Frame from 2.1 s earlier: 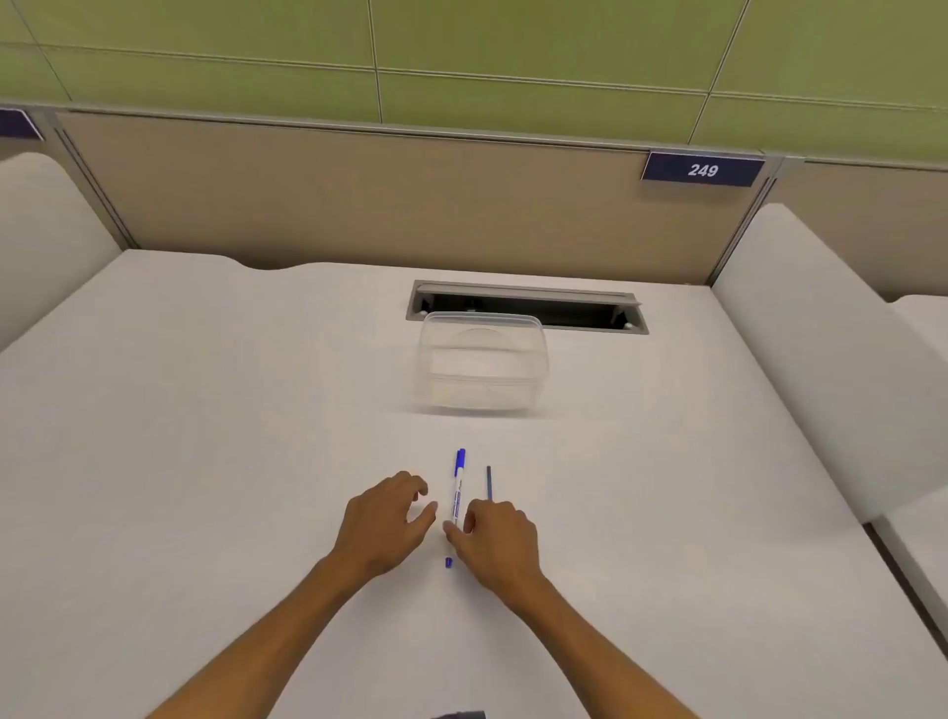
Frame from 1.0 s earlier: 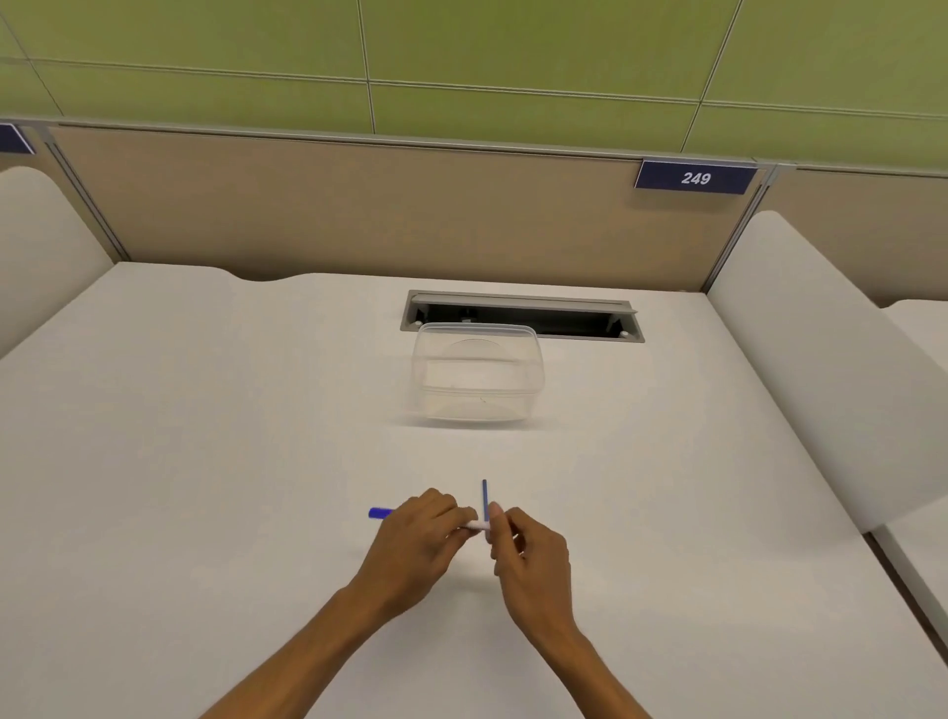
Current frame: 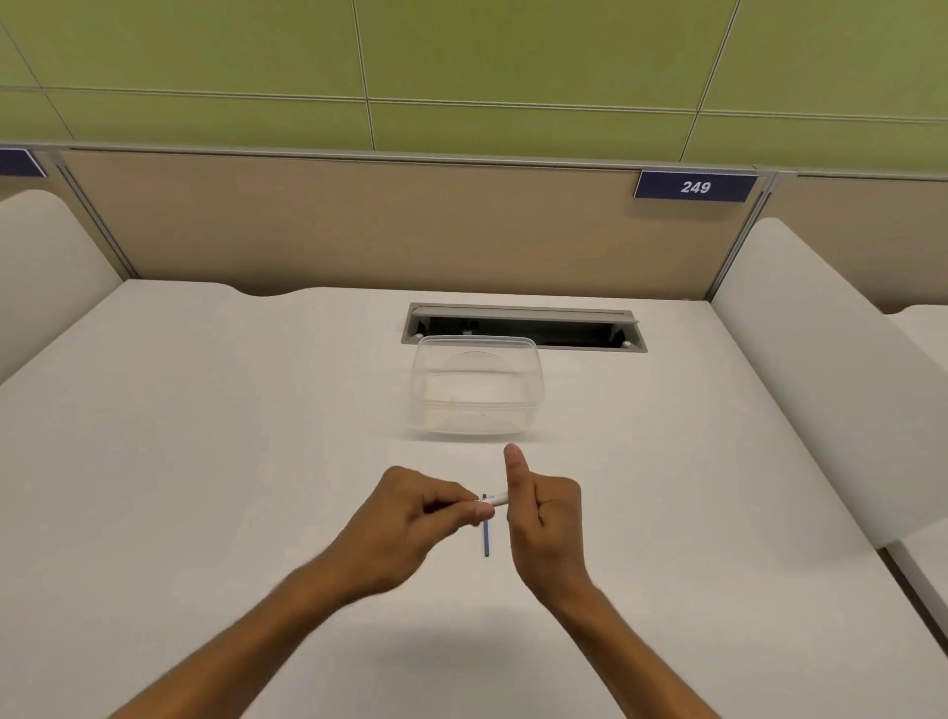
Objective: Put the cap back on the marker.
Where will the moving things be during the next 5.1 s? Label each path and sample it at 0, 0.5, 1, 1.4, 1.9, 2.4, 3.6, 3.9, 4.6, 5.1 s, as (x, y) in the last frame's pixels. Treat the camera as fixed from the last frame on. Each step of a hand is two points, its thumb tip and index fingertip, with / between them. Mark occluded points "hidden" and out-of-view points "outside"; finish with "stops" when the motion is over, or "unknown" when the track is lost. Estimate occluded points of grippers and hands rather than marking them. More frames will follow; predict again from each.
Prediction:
white marker with blue cap: (471, 501) (438, 480) (456, 460) (455, 454) (439, 445) (457, 438) (433, 379) stops
left hand: (489, 499)/(473, 535) (488, 483)/(460, 505) (484, 452)/(465, 490) (485, 456)/(473, 481) (480, 454)/(452, 462) (487, 442)/(463, 468) (467, 397)/(445, 396) (452, 376)/(435, 369) (450, 387)/(443, 387) (430, 376)/(435, 365)
right hand: (510, 447)/(524, 524) (509, 435)/(527, 504) (518, 407)/(533, 476) (523, 400)/(534, 464) (509, 405)/(528, 468) (534, 379)/(539, 445) (509, 352)/(523, 420) (513, 356)/(505, 409) (512, 362)/(505, 413) (511, 367)/(505, 404)

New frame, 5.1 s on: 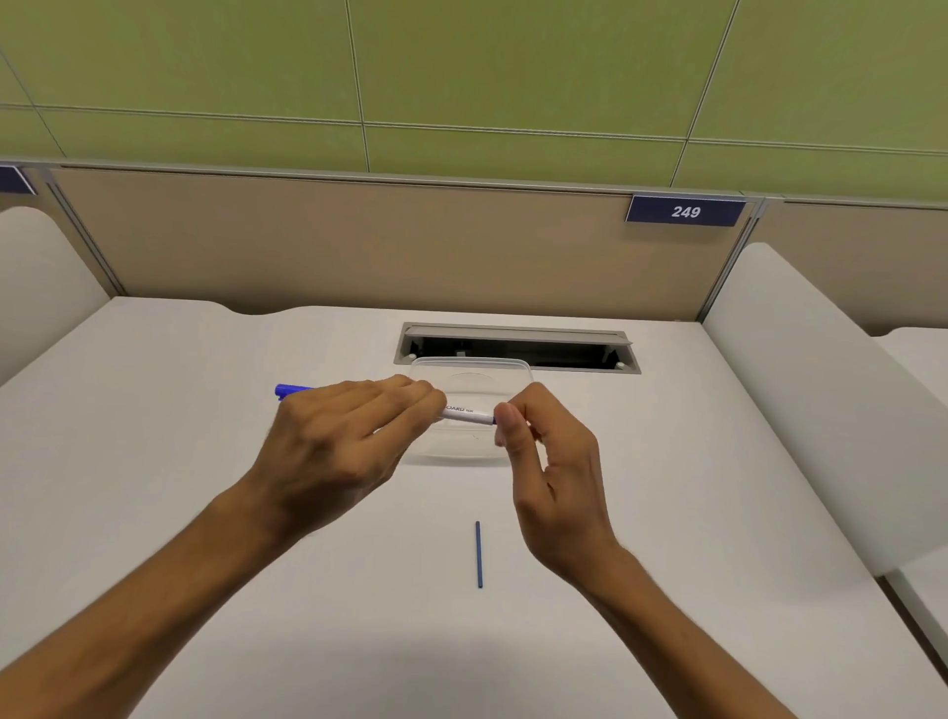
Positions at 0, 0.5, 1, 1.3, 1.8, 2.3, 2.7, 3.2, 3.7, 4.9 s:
white marker with blue cap: (422, 409) (413, 409) (424, 422) (417, 434) (415, 418) (419, 437) (421, 422) (419, 414) (414, 422) (418, 422)
left hand: (422, 409)/(428, 398) (407, 417)/(421, 405) (437, 436)/(440, 422) (428, 435)/(440, 430) (421, 428)/(425, 411) (440, 438)/(421, 463) (437, 436)/(434, 423) (443, 428)/(437, 417) (438, 434)/(434, 444) (443, 431)/(471, 404)
right hand: (506, 401)/(499, 439) (493, 409)/(479, 448) (506, 404)/(502, 440) (489, 426)/(489, 415) (500, 410)/(481, 468) (503, 418)/(499, 440) (503, 403)/(509, 467) (508, 397)/(516, 456) (507, 416)/(495, 448) (504, 404)/(501, 459)

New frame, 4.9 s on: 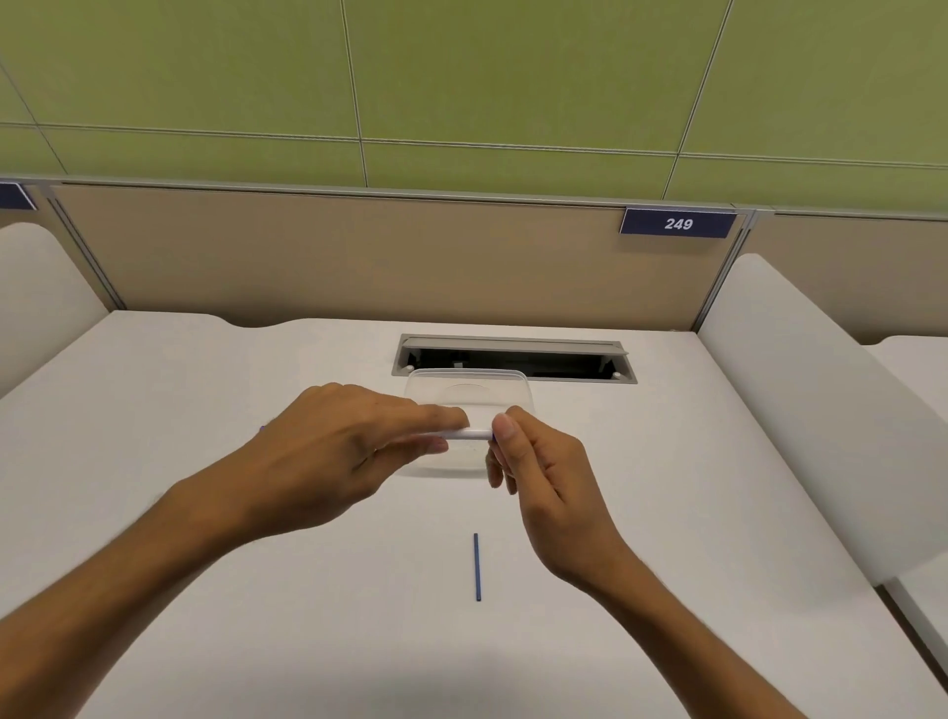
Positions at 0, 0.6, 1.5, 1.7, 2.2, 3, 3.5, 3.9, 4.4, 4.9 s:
left hand: (438, 443)/(466, 416) (435, 437)/(439, 431) (431, 433)/(426, 432) (430, 433)/(427, 433) (430, 433)/(428, 430) (430, 432)/(430, 431) (432, 433)/(432, 430) (424, 431)/(422, 428) stops
right hand: (499, 416)/(497, 471) (494, 406)/(493, 454) (514, 407)/(497, 451) (504, 418)/(492, 440) (514, 416)/(495, 427) (495, 436)/(498, 406) (514, 408)/(496, 449) (510, 428)/(501, 417) (516, 416)/(499, 424) (521, 415)/(508, 414)

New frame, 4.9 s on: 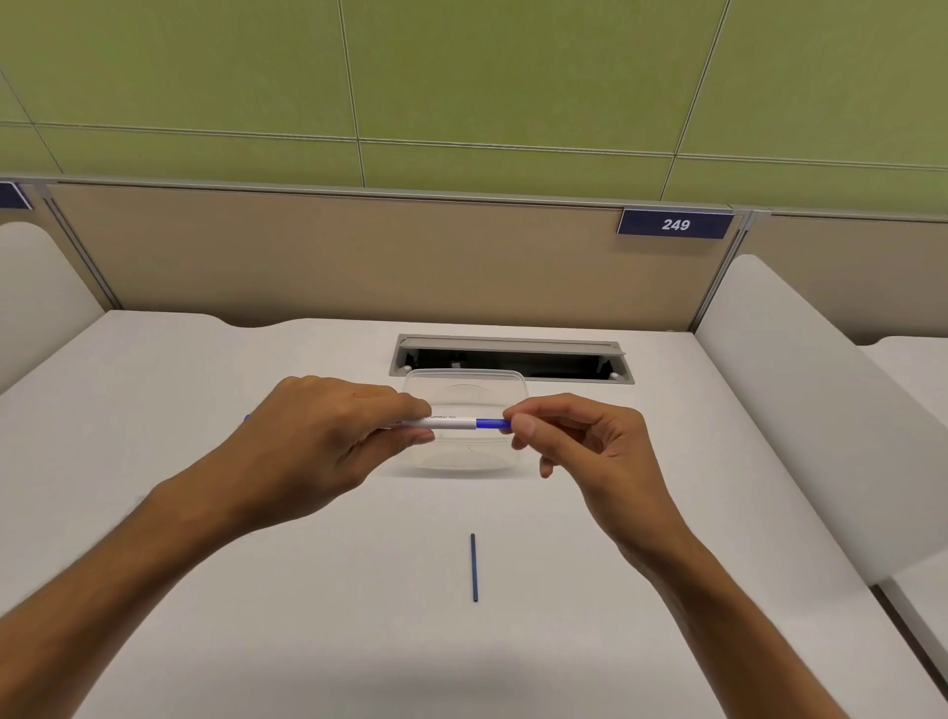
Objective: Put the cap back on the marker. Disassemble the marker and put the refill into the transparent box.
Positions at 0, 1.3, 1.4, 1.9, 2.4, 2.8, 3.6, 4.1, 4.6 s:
white marker with blue cap: (403, 422) (333, 448) (325, 455) (319, 472) (304, 471) (299, 471) (314, 488) (380, 508) (401, 517)
short blue end plug: (496, 424) (462, 465) (447, 491) (430, 523) (429, 546) stops
left hand: (420, 431)/(421, 427) (347, 459)/(357, 454) (342, 461)/(352, 461) (337, 477)/(351, 474) (323, 477)/(338, 476) (317, 477)/(334, 475) (331, 493)/(338, 501) (367, 506)/(376, 519) (377, 500)/(393, 495)
right hand: (517, 416)/(504, 416) (481, 488)/(479, 476) (469, 503)/(467, 492) (440, 540)/(443, 522) (427, 562)/(435, 553) (425, 567)/(435, 556) (441, 529)/(443, 516) (432, 514)/(435, 500) (429, 526)/(428, 522)

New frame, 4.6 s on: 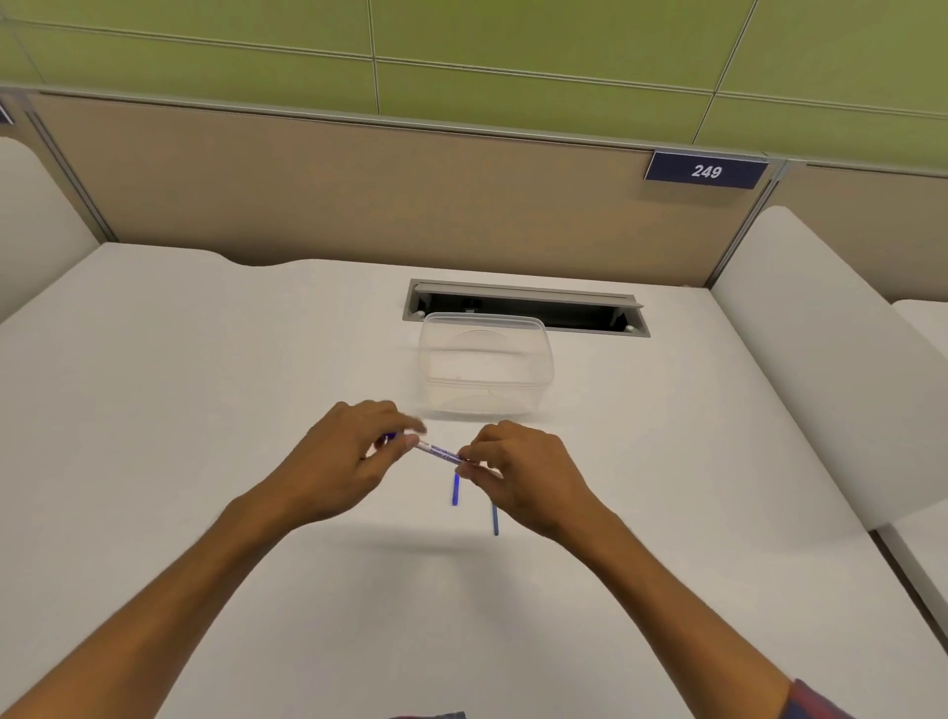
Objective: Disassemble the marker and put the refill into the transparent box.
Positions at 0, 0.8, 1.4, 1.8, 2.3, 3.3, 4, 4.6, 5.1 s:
white marker with blue cap: (436, 451) (420, 500) (411, 486) (419, 408) (416, 478) (350, 506) (335, 482) (352, 450) (350, 457)
thin dark blue refill: hidden hidden (413, 540) (422, 506) (422, 506) (422, 506) (435, 428) (470, 391) (470, 391)
left hand: (416, 431)/(427, 429) (349, 550)/(329, 505) (349, 551)/(330, 506) (351, 552)/(332, 508) (364, 542)/(345, 496) (329, 520)/(335, 503) (316, 495)/(323, 480) (334, 464)/(340, 450) (333, 471)/(341, 457)
right hand: (462, 461)/(459, 458) (414, 519)/(414, 514) (411, 516)/(412, 507) (415, 449)/(420, 445) (449, 509)/(451, 509) (430, 500)/(435, 502) (442, 441)/(448, 449) (484, 324)/(485, 320) (496, 476)/(504, 476)

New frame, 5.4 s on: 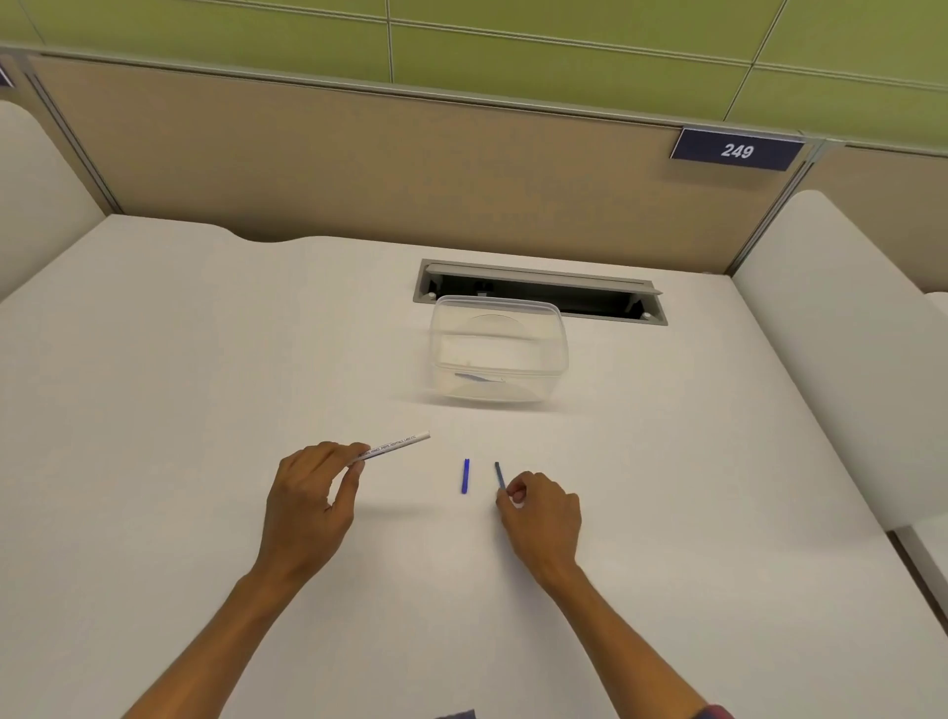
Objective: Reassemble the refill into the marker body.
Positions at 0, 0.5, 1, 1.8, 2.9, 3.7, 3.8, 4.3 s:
white marker with blue cap: (375, 452) (399, 448) (428, 452) (455, 462) (428, 453) stops
short blue end plug: (465, 476) (465, 476) (465, 476) (465, 476) (467, 474) (493, 435) stops
thin dark blue refill: (502, 480) (592, 478) hidden hidden hidden hidden hidden hidden
left hand: (355, 465)/(363, 451) (380, 459)/(390, 446) (406, 463)/(416, 449) (435, 479)/(442, 467) (413, 466)/(422, 456) (410, 464)/(418, 464) stops
right hand: (506, 489)/(509, 496) (520, 459)/(514, 456) (532, 447)/(523, 444) (512, 429)/(519, 427) (471, 476)/(477, 486) (513, 439)/(504, 435) stops

